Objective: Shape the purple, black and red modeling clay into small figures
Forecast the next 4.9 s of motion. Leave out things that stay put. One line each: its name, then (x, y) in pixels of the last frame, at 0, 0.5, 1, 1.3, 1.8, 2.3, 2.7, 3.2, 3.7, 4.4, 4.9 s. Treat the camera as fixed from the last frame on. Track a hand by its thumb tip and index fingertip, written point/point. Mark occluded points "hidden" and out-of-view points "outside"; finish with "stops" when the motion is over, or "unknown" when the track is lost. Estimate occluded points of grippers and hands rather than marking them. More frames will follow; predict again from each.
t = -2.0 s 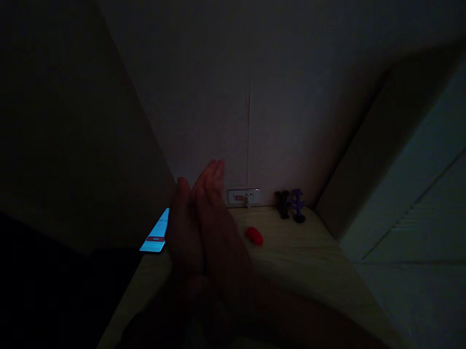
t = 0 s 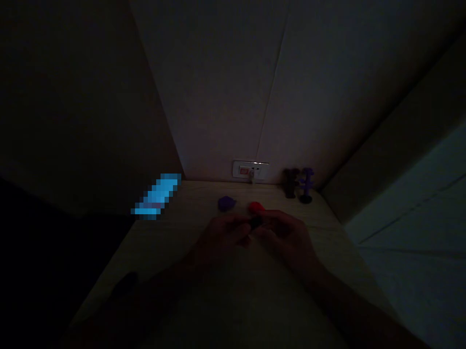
black modeling clay: (256, 222) (253, 236) (253, 241) (250, 240) (245, 238) (246, 236) (245, 235) (246, 246) (248, 243) (246, 238) (248, 238)
left hand: (255, 225)/(254, 225) (254, 236)/(255, 241) (256, 246)/(260, 240) (253, 244)/(260, 241) (253, 240)/(256, 243) (253, 240)/(254, 240) (254, 243)/(252, 236) (249, 235)/(256, 247) (248, 235)/(254, 253) (256, 246)/(256, 237) (254, 248)/(254, 236)
right hand: (254, 230)/(256, 216) (255, 238)/(253, 234) (256, 243)/(251, 237) (256, 244)/(252, 240) (256, 244)/(249, 239) (256, 243)/(248, 237) (257, 242)/(250, 237) (255, 245)/(245, 238) (253, 244)/(246, 236) (255, 240)/(248, 235) (255, 241)/(250, 239)

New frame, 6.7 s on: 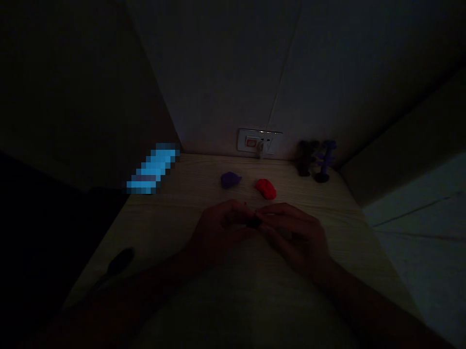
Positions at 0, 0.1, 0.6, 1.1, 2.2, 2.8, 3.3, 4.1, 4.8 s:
left hand: (260, 232)/(251, 219) (260, 232)/(250, 219) (261, 230)/(256, 218) (256, 224)/(264, 218) (257, 223)/(263, 210) (256, 226)/(256, 214) (257, 227)/(255, 215) (255, 224)/(260, 215) (257, 227)/(250, 218)

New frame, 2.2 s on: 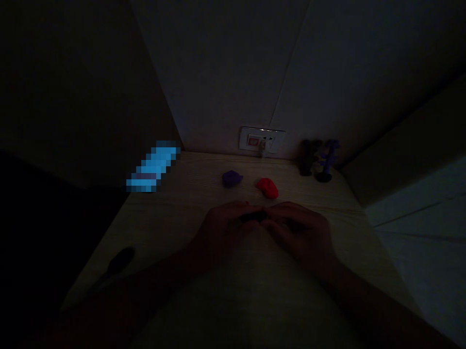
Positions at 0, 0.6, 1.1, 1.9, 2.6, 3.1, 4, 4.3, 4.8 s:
left hand: (260, 222)/(265, 210) (258, 226)/(258, 213) (259, 226)/(257, 214) (258, 224)/(262, 215) (259, 226)/(252, 217) stops

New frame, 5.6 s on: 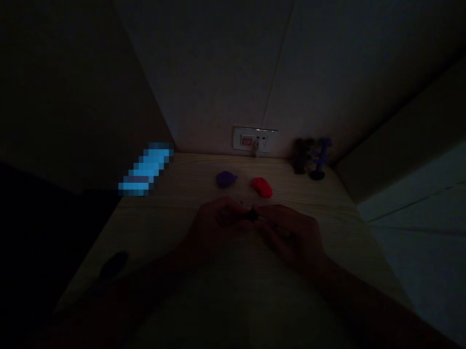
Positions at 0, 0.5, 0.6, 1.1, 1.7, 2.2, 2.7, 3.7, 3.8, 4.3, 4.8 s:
right hand: (258, 223)/(249, 209) (259, 223)/(247, 212) (258, 222)/(246, 212) (254, 222)/(252, 210) (253, 223)/(249, 212) (260, 227)/(252, 219) (263, 222)/(254, 217) (255, 219)/(260, 217) (257, 218)/(259, 216) (261, 226)/(247, 215) (255, 232)/(247, 203)

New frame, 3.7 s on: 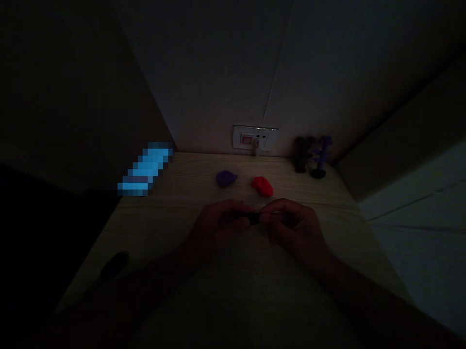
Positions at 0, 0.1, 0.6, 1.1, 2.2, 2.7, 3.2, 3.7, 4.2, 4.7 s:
left hand: (253, 221)/(252, 214) (253, 221)/(252, 214) (257, 227)/(247, 219) (255, 221)/(241, 212) (252, 217)/(248, 209) (252, 218)/(254, 208) (257, 224)/(252, 209) (254, 220)/(252, 209) (255, 222)/(257, 217) (256, 221)/(256, 214)
right hand: (256, 219)/(261, 216) (258, 217)/(260, 216) (262, 226)/(248, 215) (256, 231)/(248, 203) (261, 222)/(250, 211) (251, 223)/(255, 217) (258, 222)/(253, 223) (256, 224)/(251, 214) (261, 222)/(246, 209) (262, 222)/(248, 212)

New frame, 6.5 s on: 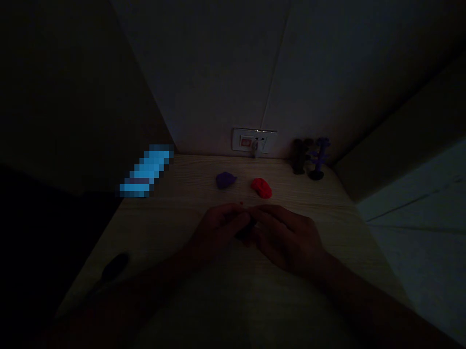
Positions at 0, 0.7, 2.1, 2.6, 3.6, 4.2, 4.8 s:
left hand: (255, 213)/(253, 220) (254, 220)/(256, 219) (253, 219)/(252, 214) (253, 219)/(255, 218) (251, 211)/(250, 210) (252, 220)/(257, 216) (249, 210)/(249, 209)

